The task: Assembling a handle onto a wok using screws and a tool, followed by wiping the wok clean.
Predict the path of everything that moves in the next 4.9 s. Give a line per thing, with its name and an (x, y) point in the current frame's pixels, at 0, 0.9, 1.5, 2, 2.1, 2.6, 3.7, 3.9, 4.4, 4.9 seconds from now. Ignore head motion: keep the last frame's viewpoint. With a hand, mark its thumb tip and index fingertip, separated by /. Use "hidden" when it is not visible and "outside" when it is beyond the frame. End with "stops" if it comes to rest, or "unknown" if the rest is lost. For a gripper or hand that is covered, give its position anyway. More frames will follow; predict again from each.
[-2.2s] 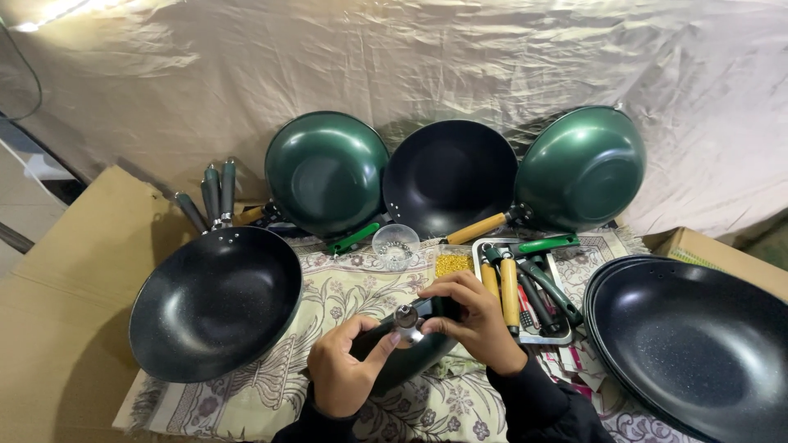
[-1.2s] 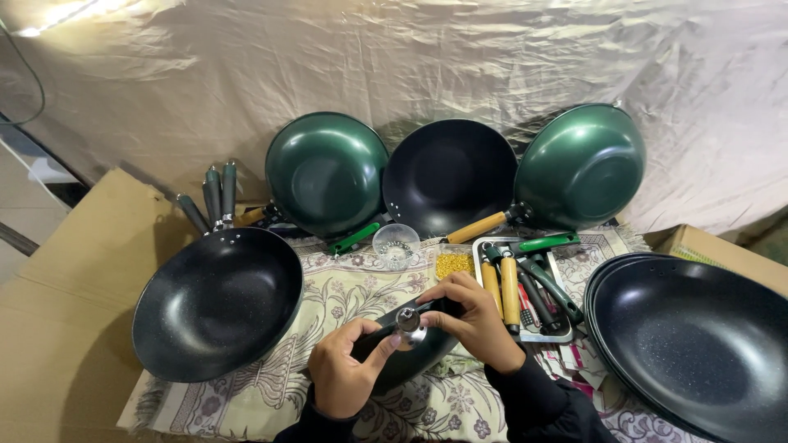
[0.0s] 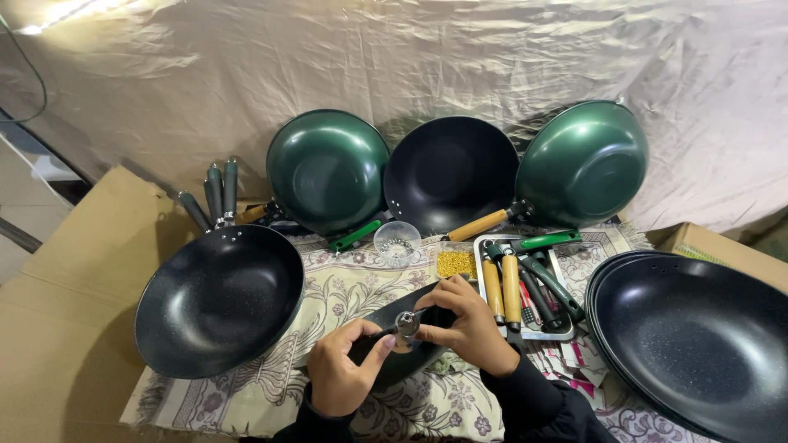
green wok without handle: (396, 342) (392, 340) (389, 333) (370, 306) (365, 305) (353, 297) (366, 302) (365, 302) (369, 303) (371, 303)
metal handle bracket: (408, 329) (407, 331) (396, 336) (340, 308) (332, 304) (316, 298) (333, 301) (337, 302) (342, 306) (347, 308)
clear plastic cup of screws: (396, 242) (396, 242) (396, 242) (396, 242) (396, 242) (401, 233) (454, 301) stops
left hand: (391, 342)/(380, 346) (387, 347)/(380, 348) (398, 351)/(378, 347) (345, 324)/(331, 329) (337, 320)/(324, 325) (325, 312)/(309, 315) (339, 317)/(323, 321) (342, 317)/(325, 322) (347, 321)/(333, 326) (350, 322)/(335, 327)
right hand: (411, 336)/(417, 314) (409, 338)/(416, 317) (400, 342)/(407, 319) (433, 258)/(431, 252) (427, 262)/(425, 255) (416, 267)/(406, 256) (456, 311)/(459, 306) (458, 290)/(452, 290) (451, 299)/(446, 299) (450, 296)/(449, 298)

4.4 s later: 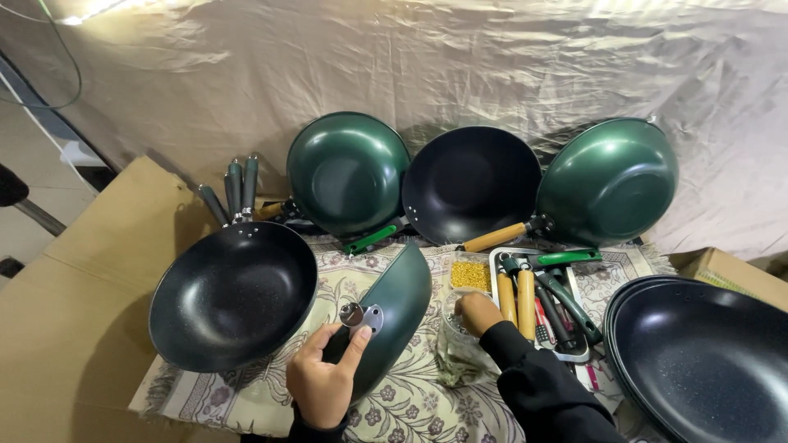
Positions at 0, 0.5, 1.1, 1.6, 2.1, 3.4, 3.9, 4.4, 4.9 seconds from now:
green wok without handle: (388, 315) (390, 316) (391, 316) (390, 319) (395, 324) (400, 350) stops
metal handle bracket: (361, 316) (366, 318) (364, 320) (365, 320) (375, 323) (394, 335) stops
left hand: (364, 333)/(349, 336) (368, 334)/(352, 338) (368, 335)/(352, 338) (368, 335)/(352, 339) (376, 341)/(361, 342) (396, 352)/(378, 354) (396, 353)/(379, 359) stops
right hand: (464, 314)/(459, 314) (464, 311)/(463, 313) (465, 312)/(462, 313) (466, 310)/(468, 312) (470, 265)/(474, 265) (402, 328)/(393, 334) (404, 328)/(398, 334) (403, 338)/(396, 344) (404, 332)/(389, 338)

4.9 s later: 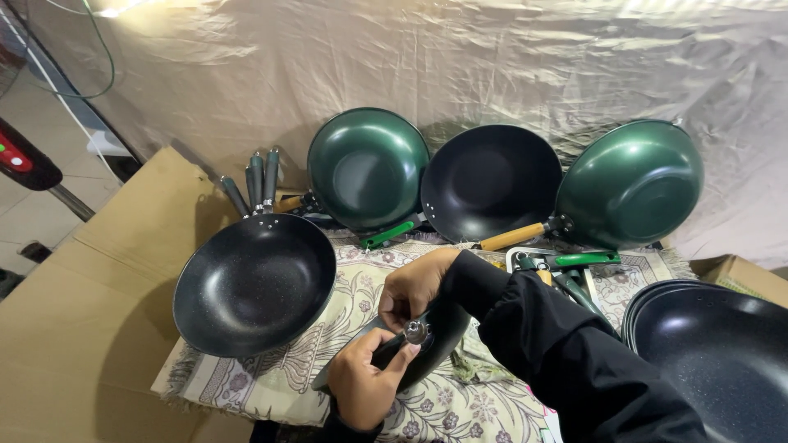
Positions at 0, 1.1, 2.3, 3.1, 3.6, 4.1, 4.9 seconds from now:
green wok without handle: (421, 345) (422, 346) (420, 340) (419, 343) (423, 347) (423, 348) (420, 310)
right hand: (421, 326)/(407, 331) (423, 324)/(402, 332) (417, 316)/(380, 318) (439, 326)/(398, 324) (449, 322)/(411, 319) (450, 325)/(416, 317) (480, 312)/(475, 309)

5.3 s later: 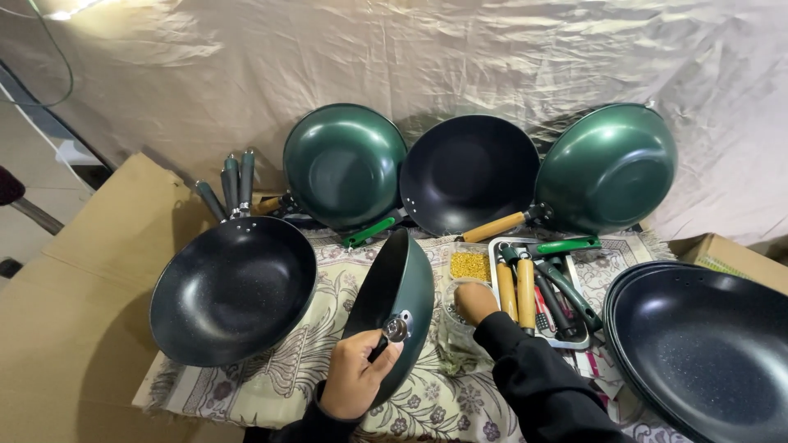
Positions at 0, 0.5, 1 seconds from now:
small screw: hidden (450, 282) (413, 328)
left hand: (401, 347)/(390, 359) (402, 348)/(398, 357) (402, 347)/(403, 347)
right hand: (461, 301)/(465, 303) (451, 288)/(455, 290) (413, 345)/(417, 336)

